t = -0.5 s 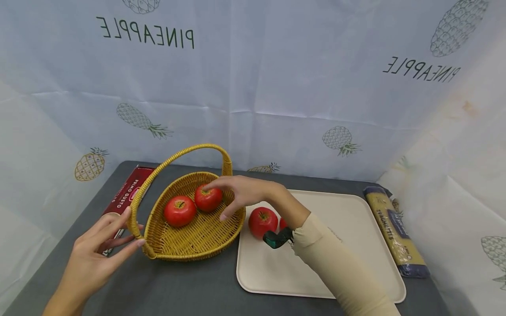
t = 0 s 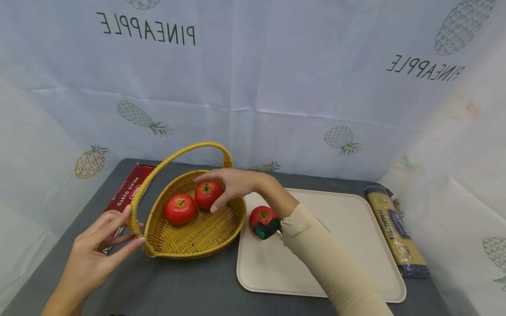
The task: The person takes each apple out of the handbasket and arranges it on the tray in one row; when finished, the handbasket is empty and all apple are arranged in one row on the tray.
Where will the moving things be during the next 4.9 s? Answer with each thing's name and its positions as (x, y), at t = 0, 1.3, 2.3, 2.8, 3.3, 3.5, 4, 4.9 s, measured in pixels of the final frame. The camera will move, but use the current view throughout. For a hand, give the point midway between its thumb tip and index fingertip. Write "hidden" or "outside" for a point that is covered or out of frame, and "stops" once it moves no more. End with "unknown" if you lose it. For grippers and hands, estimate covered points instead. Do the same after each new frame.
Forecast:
red apple: (209, 196) (207, 196) (207, 198) (209, 206) (211, 216) stops
right hand: (199, 197) (195, 198) (197, 202) (198, 208) (200, 218) stops

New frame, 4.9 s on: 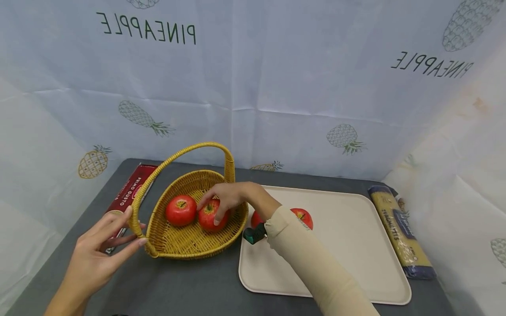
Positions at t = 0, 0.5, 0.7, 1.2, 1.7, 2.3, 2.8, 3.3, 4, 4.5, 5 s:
red apple: (213, 216) (214, 210) (215, 208) (221, 206) (235, 203) (253, 202) (278, 198) (306, 197) (331, 210) (330, 219) (330, 222)
right hand: (204, 219) (206, 214) (208, 212) (214, 209) (228, 206) (248, 205) (273, 201) (302, 199) (330, 211) (329, 220) (329, 222)

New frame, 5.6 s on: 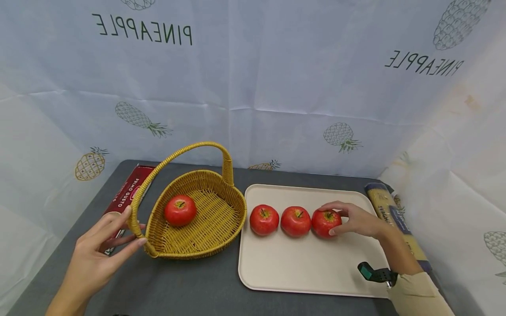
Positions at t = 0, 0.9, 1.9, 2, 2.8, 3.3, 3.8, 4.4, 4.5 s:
right hand: (327, 223) (327, 224) (328, 219) (327, 217) (299, 201) (272, 199) (244, 207) (215, 208) (211, 206)

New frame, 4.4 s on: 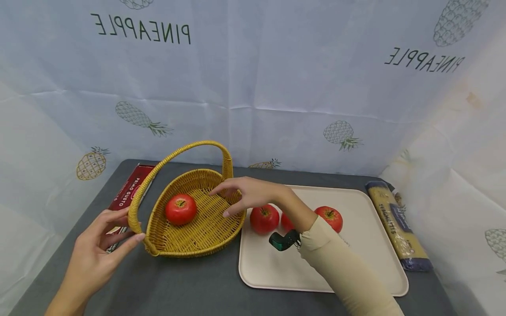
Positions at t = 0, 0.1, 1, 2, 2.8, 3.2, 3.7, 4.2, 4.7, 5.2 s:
red apple: (181, 209) (181, 209) (181, 209) (180, 209) (180, 209) (181, 214) (188, 218) (191, 220) stops
right hand: (215, 206) (211, 205) (187, 204) (180, 206) (168, 214) (169, 217) (177, 220) (180, 224) (179, 226) (180, 229)

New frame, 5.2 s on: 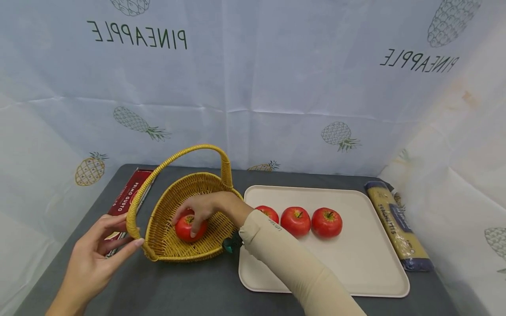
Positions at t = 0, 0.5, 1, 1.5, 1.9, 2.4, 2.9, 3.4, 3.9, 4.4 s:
red apple: (191, 227) (191, 227) (196, 223) (196, 218) (200, 217) (206, 215) (216, 207) (231, 202) (262, 197) (287, 195)
right hand: (179, 234) (180, 233) (185, 228) (186, 223) (190, 222) (196, 219) (208, 212) (223, 206) (255, 202) (281, 198)

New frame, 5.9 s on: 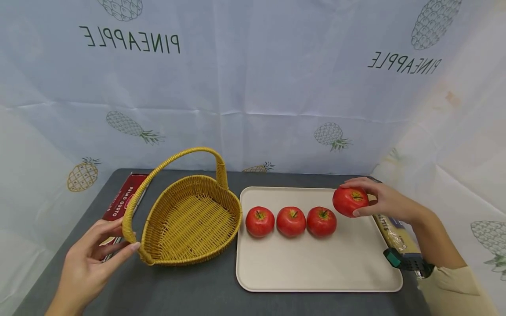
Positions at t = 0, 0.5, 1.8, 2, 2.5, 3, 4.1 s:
red apple: (350, 201) (356, 213) (353, 224) stops
right hand: (350, 203) (356, 214) (352, 224) (351, 223) (351, 222) (350, 222) (349, 208)

